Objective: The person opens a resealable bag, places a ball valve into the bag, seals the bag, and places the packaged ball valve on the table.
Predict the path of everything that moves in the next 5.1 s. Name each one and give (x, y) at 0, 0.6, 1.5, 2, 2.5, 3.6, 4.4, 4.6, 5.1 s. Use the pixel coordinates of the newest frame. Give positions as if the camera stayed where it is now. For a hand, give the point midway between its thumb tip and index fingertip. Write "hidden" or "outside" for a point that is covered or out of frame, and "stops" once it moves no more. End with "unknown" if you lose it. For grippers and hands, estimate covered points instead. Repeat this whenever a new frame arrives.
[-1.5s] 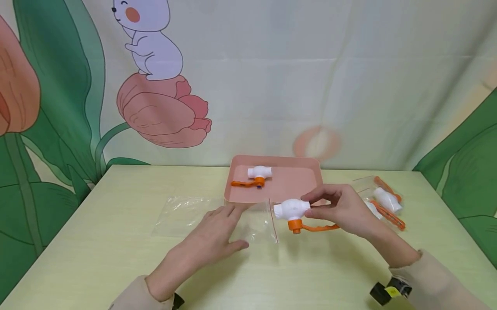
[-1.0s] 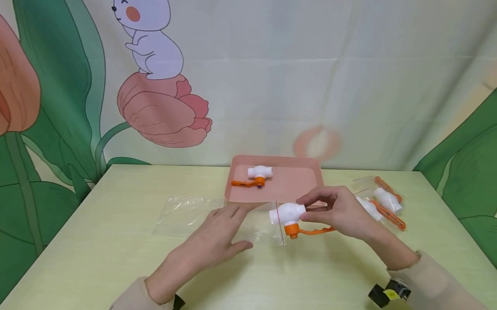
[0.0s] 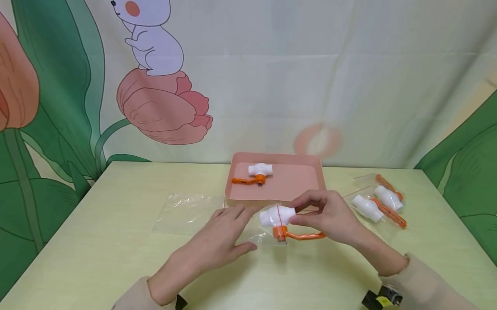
white ball valve with orange handle: (280, 220) (275, 221) (270, 223) (268, 221) (265, 221) (258, 221) (260, 224) (261, 225) (262, 237)
left hand: (253, 220) (259, 220) (266, 219) (264, 214) (264, 211) (262, 207) (264, 207) stops
right hand: (280, 209) (276, 208) (272, 208) (271, 203) (268, 208) (269, 206) (268, 208) (268, 206) (271, 202)

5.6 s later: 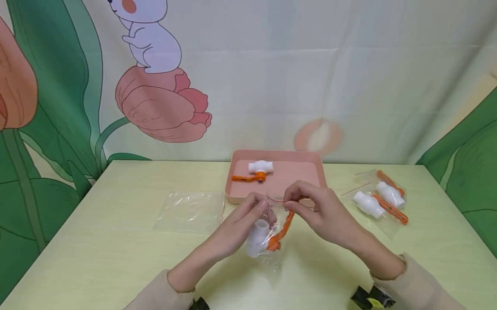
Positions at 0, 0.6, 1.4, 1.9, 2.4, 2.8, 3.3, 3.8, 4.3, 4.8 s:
white ball valve with orange handle: (264, 239) (266, 231) (274, 231) (276, 229) (272, 225) (281, 231) (275, 229) (280, 231) (279, 233) (278, 234)
clear resealable bag with red strip: (267, 231) (270, 224) (275, 221) (276, 220) (274, 216) (281, 219) (278, 218) (281, 221) (280, 224) (280, 226)
left hand: (262, 201) (255, 196) (258, 192) (256, 188) (252, 185) (261, 189) (260, 191) (264, 194) (267, 196) (270, 201)
right hand: (275, 200) (279, 195) (282, 194) (283, 190) (285, 189) (289, 187) (284, 190) (283, 193) (281, 196) (274, 202)

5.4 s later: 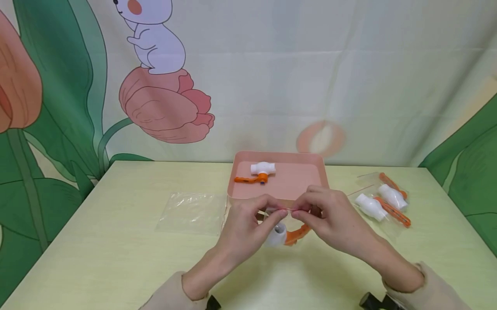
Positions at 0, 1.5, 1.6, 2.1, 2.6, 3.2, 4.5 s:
white ball valve with orange handle: (281, 235) (285, 236) (285, 239) (281, 233) (283, 221) (291, 217) (330, 224)
clear resealable bag with red strip: (283, 229) (286, 228) (286, 230) (284, 224) (282, 212) (286, 206) (320, 218)
left hand: (278, 206) (274, 204) (275, 207) (272, 204) (267, 194) (268, 194) (276, 212)
right hand: (282, 210) (289, 210) (289, 211) (290, 197) (277, 208) (275, 210) (310, 215)

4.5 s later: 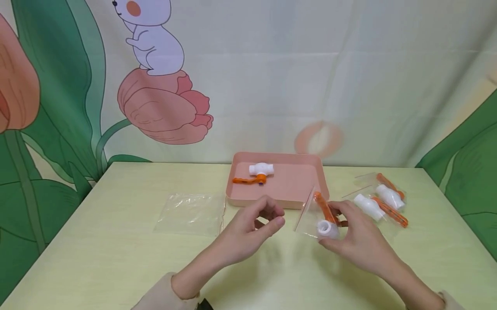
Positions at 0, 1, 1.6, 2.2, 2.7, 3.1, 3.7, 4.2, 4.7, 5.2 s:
white ball valve with orange handle: (328, 224) (362, 234) (366, 226) (367, 219) (368, 213) (367, 208) (377, 219) stops
clear resealable bag with red strip: (318, 218) (350, 228) (354, 222) (356, 215) (357, 211) (356, 213) (363, 215) stops
clear resealable bag with red strip: (189, 214) (189, 214) (189, 214) (189, 214) (189, 214) (189, 214) (191, 218) (192, 221) (193, 222) (195, 225)
bagged white and orange ball valve: (377, 209) (377, 209) (374, 205) (375, 200) (377, 195) stops
left hand: (275, 212) (260, 237) (252, 245) (242, 237) (226, 233) (216, 224) (212, 222) (213, 214) (213, 216) (215, 218)
right hand: (308, 215) (345, 228) (349, 219) (347, 216) (346, 209) (341, 202) (332, 207) (324, 212) (320, 215) (314, 219)

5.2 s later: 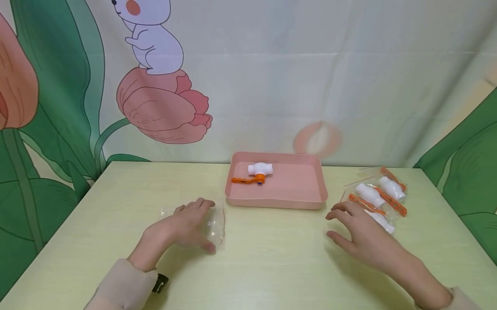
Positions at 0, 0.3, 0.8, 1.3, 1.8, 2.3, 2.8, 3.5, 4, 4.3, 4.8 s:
clear resealable bag with red strip: (193, 224) (199, 226) (213, 229) (235, 235) (250, 241) (255, 243) (259, 244) (258, 240) (262, 241) (263, 242) (266, 243)
left hand: (214, 218) (218, 219) (230, 220) (249, 226) (263, 233) (268, 236) (268, 236) (261, 228) (265, 231) (267, 232) (262, 231)
right hand: (313, 219) (310, 221) (304, 222) (292, 230) (276, 228) (276, 230) (279, 224) (283, 217) (279, 232) (272, 236) (272, 234)

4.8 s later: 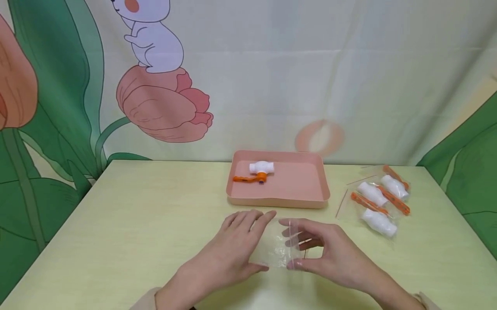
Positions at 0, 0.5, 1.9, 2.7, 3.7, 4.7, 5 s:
clear resealable bag with red strip: (268, 244) (268, 242) (268, 243) (264, 242) (263, 242) (259, 238) (254, 232)
white ball valve with orange handle: (260, 171) (260, 171) (260, 171) (260, 172) (261, 174) (266, 168) (272, 166)
left hand: (264, 231) (260, 231) (257, 231) (254, 230) (252, 231) (250, 226) (249, 222)
right hand: (274, 234) (277, 237) (263, 176) (255, 170) (262, 168) (264, 162) (271, 161)

